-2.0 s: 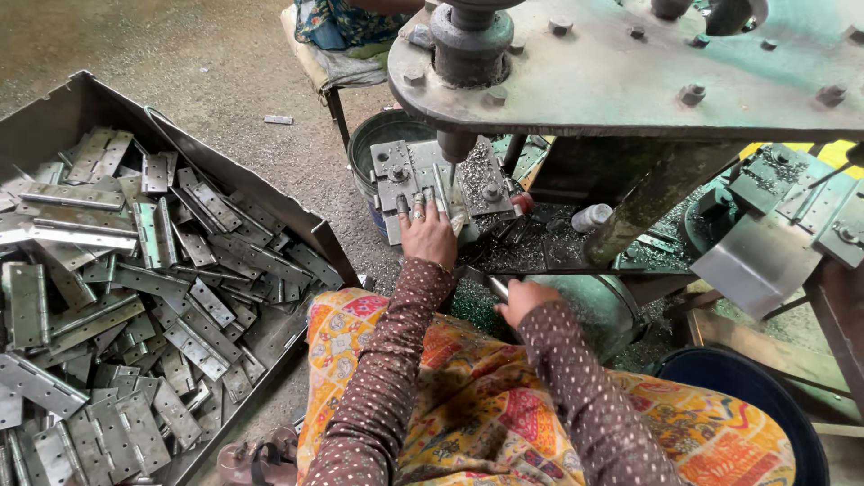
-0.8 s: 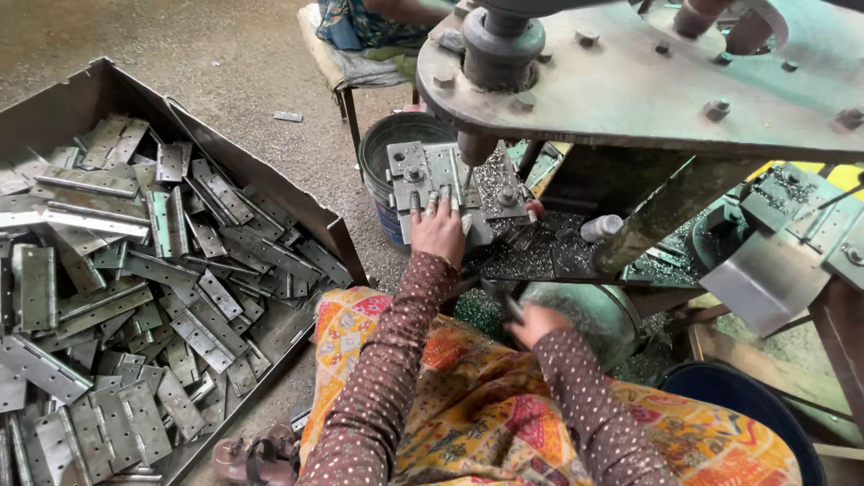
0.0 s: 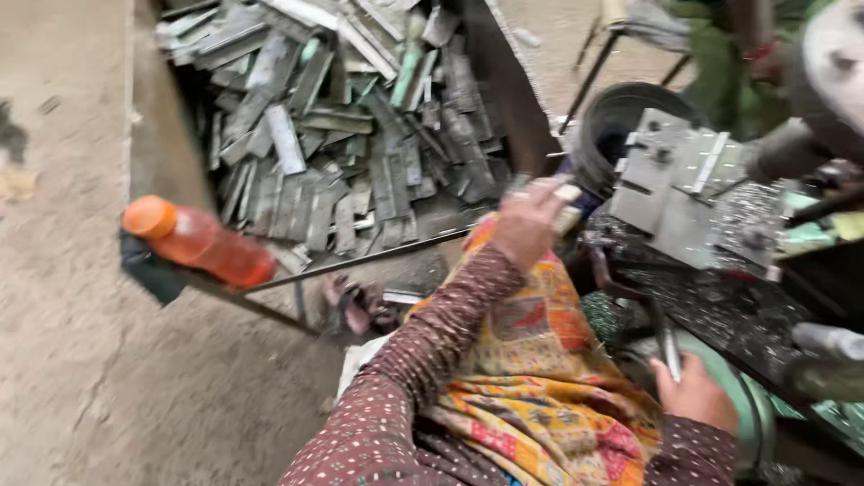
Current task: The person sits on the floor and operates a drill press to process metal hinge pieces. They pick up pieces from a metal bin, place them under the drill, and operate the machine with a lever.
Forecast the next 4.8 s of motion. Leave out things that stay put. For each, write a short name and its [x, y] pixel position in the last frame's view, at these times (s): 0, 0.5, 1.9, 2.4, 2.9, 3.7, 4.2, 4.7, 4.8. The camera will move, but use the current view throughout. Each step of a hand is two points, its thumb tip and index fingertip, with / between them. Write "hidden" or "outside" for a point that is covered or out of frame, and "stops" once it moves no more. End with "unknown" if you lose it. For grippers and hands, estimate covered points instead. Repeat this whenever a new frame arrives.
metal drill press lever: [667, 344] [657, 313] [651, 308] [651, 309] [650, 309] [651, 311] [631, 317] [633, 328] [632, 328]
steel butt hinge: [344, 224] [336, 199] [725, 179] [764, 199] [737, 187] [716, 187] [729, 152] [733, 144] [739, 146]
left hand: [553, 217]/[554, 200] [346, 208]/[338, 196] [599, 200]/[612, 155] [638, 207]/[638, 160] [646, 223]/[644, 201] [643, 224]/[643, 203] [646, 204]/[648, 187] [652, 198]/[657, 181] [654, 199]/[657, 182]
right hand: [651, 365]/[678, 366] [646, 335]/[674, 330] [643, 329]/[669, 327] [642, 330]/[669, 326] [645, 336]/[671, 331] [640, 333]/[661, 340] [620, 339]/[637, 342] [628, 345]/[643, 351] [626, 348]/[639, 353]

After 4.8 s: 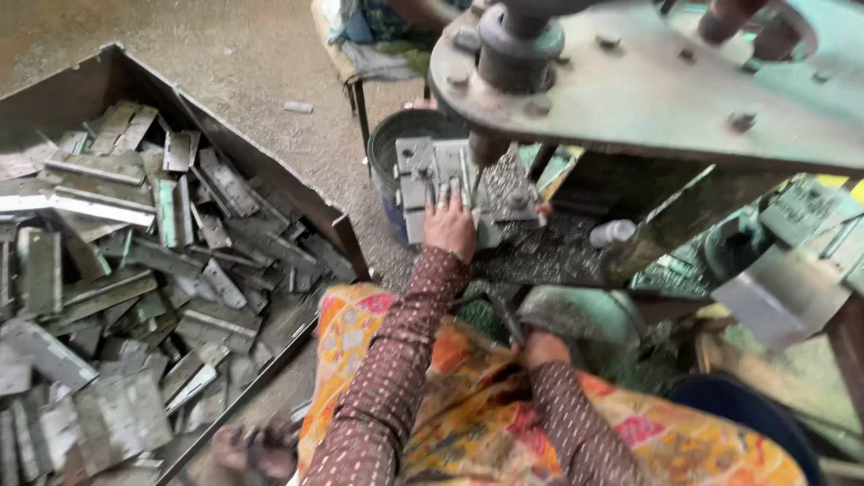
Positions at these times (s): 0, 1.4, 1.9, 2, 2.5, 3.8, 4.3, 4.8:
metal drill press lever: [508, 319] [513, 303] [506, 303] [505, 305] [510, 297] [509, 307] [508, 296] [518, 296]
steel butt hinge: [463, 175] [496, 250] [442, 226] [468, 213] [477, 203] [460, 186] [452, 178] [459, 167]
left hand: [463, 215]/[460, 201] [470, 266]/[466, 249] [456, 210]/[451, 194] [436, 224]/[437, 204] [481, 240]/[461, 219] [463, 214]/[456, 201] [461, 213]/[455, 210] [464, 215]/[459, 208]
right hand: [510, 338]/[523, 335] [530, 307]/[540, 295] [522, 309]/[533, 290] [523, 308]/[533, 291] [525, 307]/[534, 293] [514, 333]/[529, 325] [519, 323]/[529, 309] [516, 316]/[534, 317]

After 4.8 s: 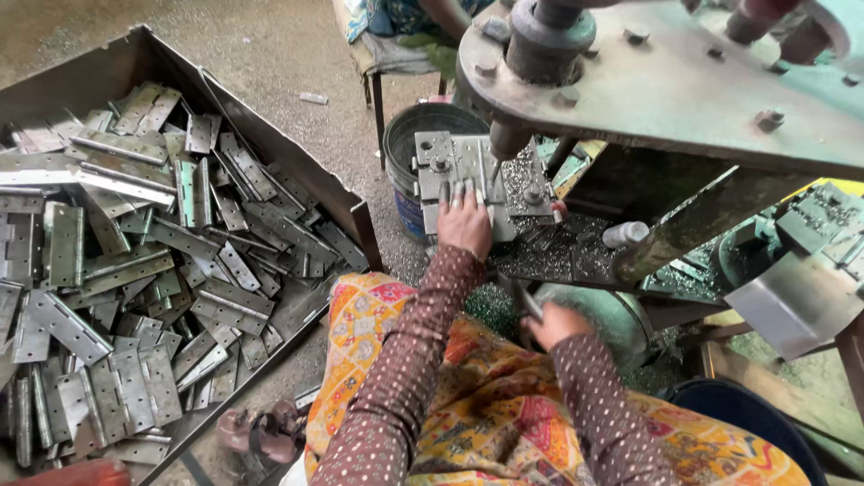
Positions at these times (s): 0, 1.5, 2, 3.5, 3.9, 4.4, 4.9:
metal drill press lever: [527, 301] [555, 329] [522, 315] [534, 301] [530, 311] [533, 320] [528, 326]
steel butt hinge: [146, 389] [183, 326] [310, 262] [499, 202] [506, 180] stops
left hand: [479, 216]/[474, 209] [210, 341]/[196, 332] [311, 253]/[298, 231] [497, 233]/[486, 223] [488, 238]/[485, 220] [493, 230]/[490, 226] [489, 226]/[489, 213]
right hand: [524, 322]/[542, 324] [552, 353]/[573, 347] [521, 335]/[541, 326] [534, 325]/[551, 328] [529, 339]/[541, 331] [535, 345]/[551, 339] [528, 343]/[546, 339]

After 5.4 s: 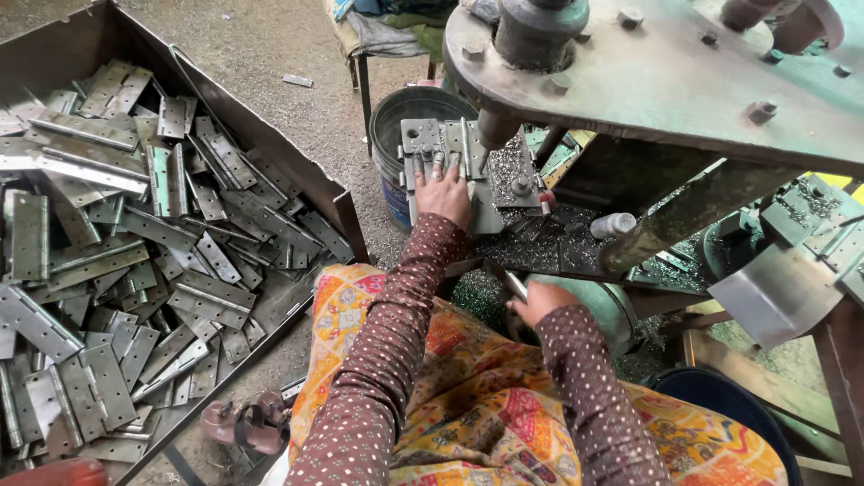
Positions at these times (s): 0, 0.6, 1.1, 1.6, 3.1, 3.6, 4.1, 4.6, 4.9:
metal drill press lever: [513, 283] [507, 292] [500, 282] [497, 279] [504, 293] [500, 288] [504, 280] [498, 295] [507, 281]
steel butt hinge: [463, 149] [459, 143] [498, 216] [435, 192] [465, 166] [459, 164] [457, 160] [460, 146] [458, 135]
left hand: [458, 194]/[460, 189] [453, 188]/[450, 186] [478, 239]/[472, 228] [449, 194]/[457, 166] [462, 195]/[457, 181] [459, 197]/[452, 193] [461, 196]/[454, 185] [465, 194]/[458, 184] [458, 181]/[454, 179]
right hand: [512, 307]/[531, 306] [511, 303]/[525, 295] [513, 286]/[525, 274] [512, 286]/[520, 278] [506, 315]/[522, 311] [505, 313]/[518, 309] [503, 304]/[521, 299] [498, 316]/[513, 311] [503, 300]/[524, 299]

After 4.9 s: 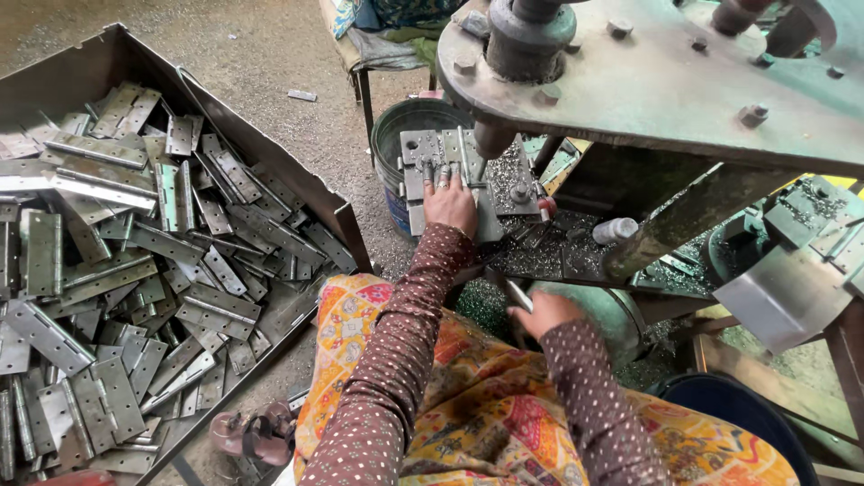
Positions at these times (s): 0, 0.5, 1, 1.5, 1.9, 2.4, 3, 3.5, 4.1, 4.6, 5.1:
metal drill press lever: [516, 294] [519, 300] [525, 293] [511, 288] [507, 293] [509, 288] [512, 289] [515, 294] [517, 295] [512, 303] [510, 312]
steel butt hinge: [462, 157] [453, 136] [453, 136] [453, 136] [453, 136] [453, 136] [453, 136] [453, 136] hidden hidden hidden
steel butt hinge: [220, 311] [220, 287] [221, 265] [197, 270] [347, 226] [467, 196] [462, 182] [464, 170] [473, 200] stops
left hand: [465, 198]/[461, 196] [473, 205]/[468, 199] [269, 262]/[220, 259] [207, 288]/[200, 279] [351, 245]/[347, 229] [472, 232]/[463, 207] [462, 231]/[457, 225] [475, 205]/[465, 209] [475, 231]/[470, 231] stops
right hand: [511, 314]/[532, 312] [523, 321]/[538, 321] [525, 316]/[545, 315] [509, 307]/[529, 308] [508, 314]/[529, 311] [511, 310]/[531, 307] [512, 309]/[535, 306] [514, 309]/[538, 307] [517, 314]/[540, 313] [520, 327]/[535, 326] [512, 333]/[528, 325]

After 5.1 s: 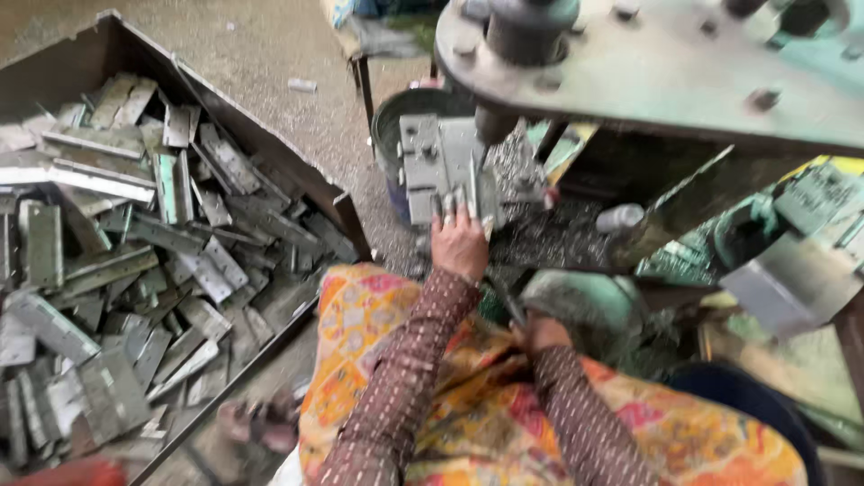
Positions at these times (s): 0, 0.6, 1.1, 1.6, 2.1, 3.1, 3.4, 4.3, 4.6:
metal drill press lever: [509, 302] [513, 300] [520, 286] [512, 296] [517, 301] [517, 304] [519, 295] stops
steel butt hinge: [471, 186] [470, 168] [472, 162] [466, 148] [463, 146] [471, 143] [482, 215] [441, 161] [442, 198]
left hand: [475, 228]/[470, 220] [475, 203]/[470, 193] [479, 211]/[474, 204] [484, 240]/[477, 218] [466, 189]/[459, 179] [468, 183]/[459, 187] [488, 264]/[475, 240] [448, 189]/[442, 176] [434, 213]/[419, 188]
right hand: [512, 323]/[527, 315] [517, 321]/[533, 318] [521, 312]/[541, 310] [515, 316]/[526, 312] [520, 322]/[538, 317] [517, 321]/[533, 313] [533, 298]/[543, 288] stops

